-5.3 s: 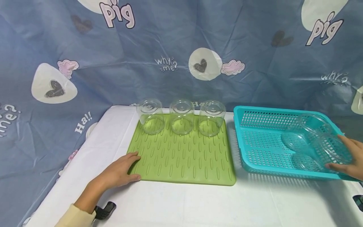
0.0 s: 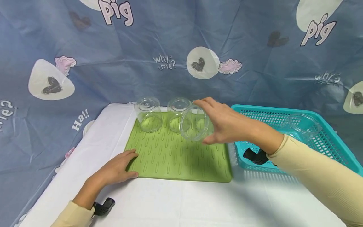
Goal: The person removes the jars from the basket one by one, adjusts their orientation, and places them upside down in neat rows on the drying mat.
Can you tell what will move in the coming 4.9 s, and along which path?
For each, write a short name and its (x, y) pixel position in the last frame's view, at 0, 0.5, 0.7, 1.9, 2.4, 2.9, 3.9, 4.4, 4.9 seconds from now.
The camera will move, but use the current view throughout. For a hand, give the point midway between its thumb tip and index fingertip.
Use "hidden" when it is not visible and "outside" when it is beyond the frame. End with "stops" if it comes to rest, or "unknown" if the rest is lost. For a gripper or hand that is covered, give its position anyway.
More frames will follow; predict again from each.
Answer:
clear plastic jar: (200, 122) (196, 130) (194, 131) (188, 141) (187, 142) (187, 147) (186, 161) (183, 158) (177, 154)
left hand: (135, 164) (140, 158) (149, 148) (176, 138) (175, 140) (173, 144) (165, 161) (161, 154) (156, 147)
right hand: (194, 122) (189, 129) (186, 131) (176, 142) (175, 145) (182, 147) (186, 164) (188, 157) (190, 151)

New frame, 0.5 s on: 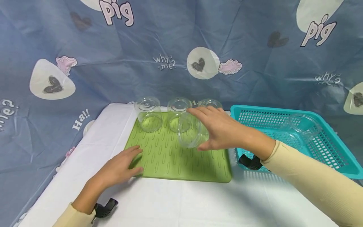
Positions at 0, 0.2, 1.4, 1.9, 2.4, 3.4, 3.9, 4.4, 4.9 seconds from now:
clear plastic jar: (196, 130) (193, 131) (187, 141) (187, 142) (187, 146) (186, 161) (182, 158) (177, 153) (178, 155)
left hand: (140, 158) (149, 148) (176, 138) (174, 139) (173, 144) (165, 161) (161, 154) (156, 147) (156, 149)
right hand: (188, 129) (185, 131) (176, 142) (175, 145) (182, 147) (186, 164) (187, 157) (190, 151) (188, 154)

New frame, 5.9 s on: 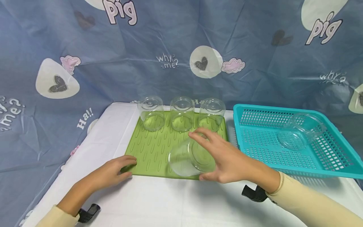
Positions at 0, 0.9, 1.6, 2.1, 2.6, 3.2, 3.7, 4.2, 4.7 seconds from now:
clear plastic jar: (192, 157) (172, 146) (161, 143) (148, 141) (144, 141) stops
left hand: (132, 167) (129, 175) (129, 173) (128, 175) (128, 175) (129, 176) (129, 174) (124, 162) (127, 163)
right hand: (189, 156) (166, 144) (154, 140) (142, 137) (136, 137) (134, 135) (134, 135) (154, 139) (202, 134)

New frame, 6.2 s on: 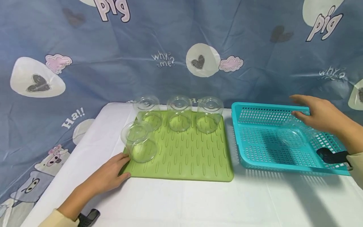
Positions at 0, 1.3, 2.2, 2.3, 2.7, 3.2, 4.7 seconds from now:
clear plastic jar: (299, 129) (299, 129) (299, 128) (299, 128) (298, 129) (293, 125) (273, 109)
right hand: (285, 105) (306, 115) (305, 122) (305, 122) (303, 122) (302, 116) (271, 105)

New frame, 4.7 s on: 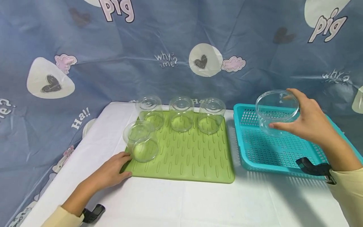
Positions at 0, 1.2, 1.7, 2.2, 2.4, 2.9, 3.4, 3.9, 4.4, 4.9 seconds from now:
clear plastic jar: (276, 113) (224, 120) (213, 126) (212, 128) (212, 127) (211, 124) (207, 130) (200, 136) (197, 141) (199, 144)
left hand: (129, 165) (129, 166) (129, 165) (129, 165) (123, 159) (116, 117) (176, 127) (186, 134) (188, 139) (188, 142)
right hand: (274, 108) (217, 121) (203, 126) (202, 129) (202, 129) (201, 126) (196, 131) (186, 138) (186, 143) (191, 148)

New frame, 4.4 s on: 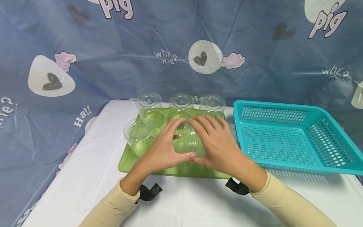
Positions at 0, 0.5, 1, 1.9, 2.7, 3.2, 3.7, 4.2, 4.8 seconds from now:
clear plastic jar: (197, 138) (199, 141) (200, 142) (200, 148) (226, 151) (227, 142) (224, 136) (218, 137) (214, 140)
left hand: (188, 136) (189, 140) (184, 138) (177, 139) (142, 173) (124, 155) (127, 160) stops
right hand: (187, 140) (191, 145) (203, 142) (209, 148) (229, 149) (228, 140) (221, 133) (214, 133) (208, 137)

